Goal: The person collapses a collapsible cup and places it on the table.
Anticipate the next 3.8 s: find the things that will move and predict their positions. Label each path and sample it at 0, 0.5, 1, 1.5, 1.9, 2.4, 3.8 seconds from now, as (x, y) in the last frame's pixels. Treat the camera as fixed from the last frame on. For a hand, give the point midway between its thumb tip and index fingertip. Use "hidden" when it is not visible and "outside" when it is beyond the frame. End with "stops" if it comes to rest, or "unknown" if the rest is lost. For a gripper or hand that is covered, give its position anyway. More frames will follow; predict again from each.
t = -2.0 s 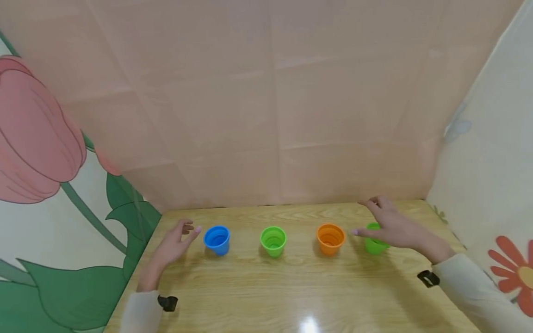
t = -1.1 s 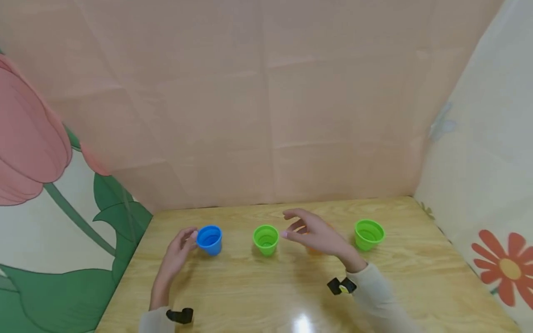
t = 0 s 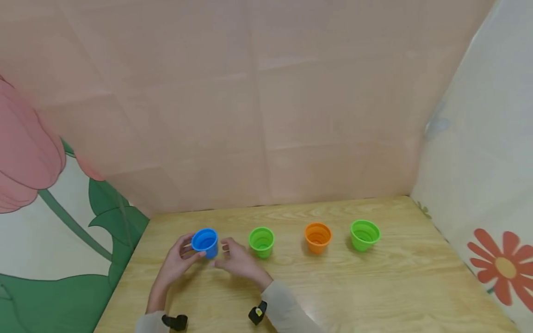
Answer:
blue collapsible cup: (206, 243) (206, 243) (206, 243) (206, 244) (206, 246) (212, 250) (263, 252)
left hand: (210, 243) (210, 244) (210, 244) (210, 246) (210, 247) (215, 251) (268, 253)
right hand: (226, 252) (220, 246) (219, 243) (218, 245) (218, 247) (224, 252) (275, 254)

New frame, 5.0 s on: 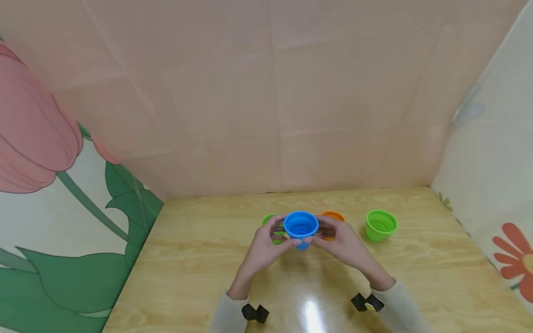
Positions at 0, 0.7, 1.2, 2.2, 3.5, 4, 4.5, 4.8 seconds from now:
blue collapsible cup: (301, 228) (301, 230) (301, 237) (303, 248) (300, 248) (299, 251) stops
left hand: (305, 228) (304, 228) (306, 231) (303, 239) (302, 240) (301, 242) stops
right hand: (318, 230) (317, 231) (320, 230) (323, 234) (319, 239) (317, 241) (316, 245) (317, 247)

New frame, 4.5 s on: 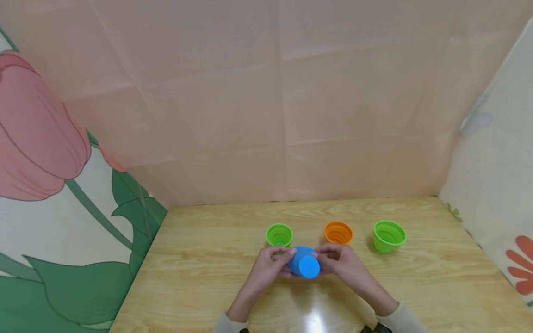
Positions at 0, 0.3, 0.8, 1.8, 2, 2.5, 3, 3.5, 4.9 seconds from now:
left hand: (306, 253) (306, 255) (307, 257) (307, 258) (303, 254) (307, 257) (311, 263) (312, 263) (307, 260)
right hand: (322, 255) (323, 258) (324, 258) (324, 255) (324, 257) (324, 260) (329, 260) (326, 260) (316, 264)

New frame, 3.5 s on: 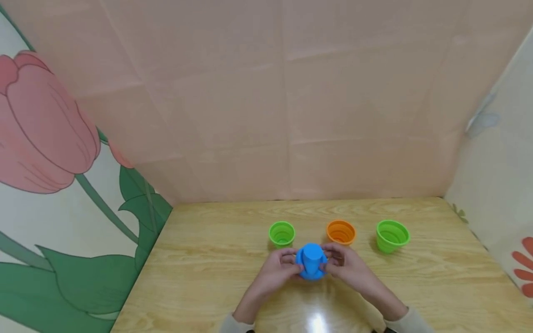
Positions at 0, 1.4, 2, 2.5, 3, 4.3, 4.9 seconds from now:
right hand: (328, 258) (318, 262) (318, 271) (323, 261) (324, 256) (325, 255) (326, 266)

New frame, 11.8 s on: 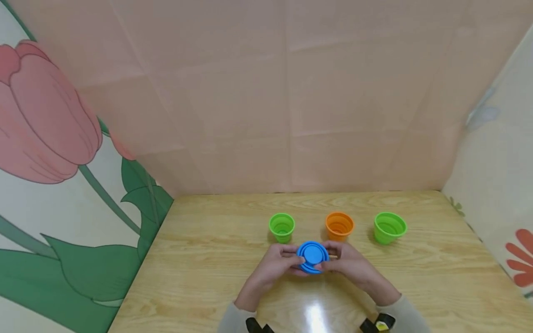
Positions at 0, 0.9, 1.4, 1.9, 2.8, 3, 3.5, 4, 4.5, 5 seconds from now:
blue collapsible cup: (312, 257) (307, 259) (305, 261) (307, 260) (307, 262) (307, 262) (305, 262) (301, 259) stops
left hand: (317, 257) (309, 257) (307, 260) (309, 259) (305, 257) (305, 259) (306, 261) (302, 257) stops

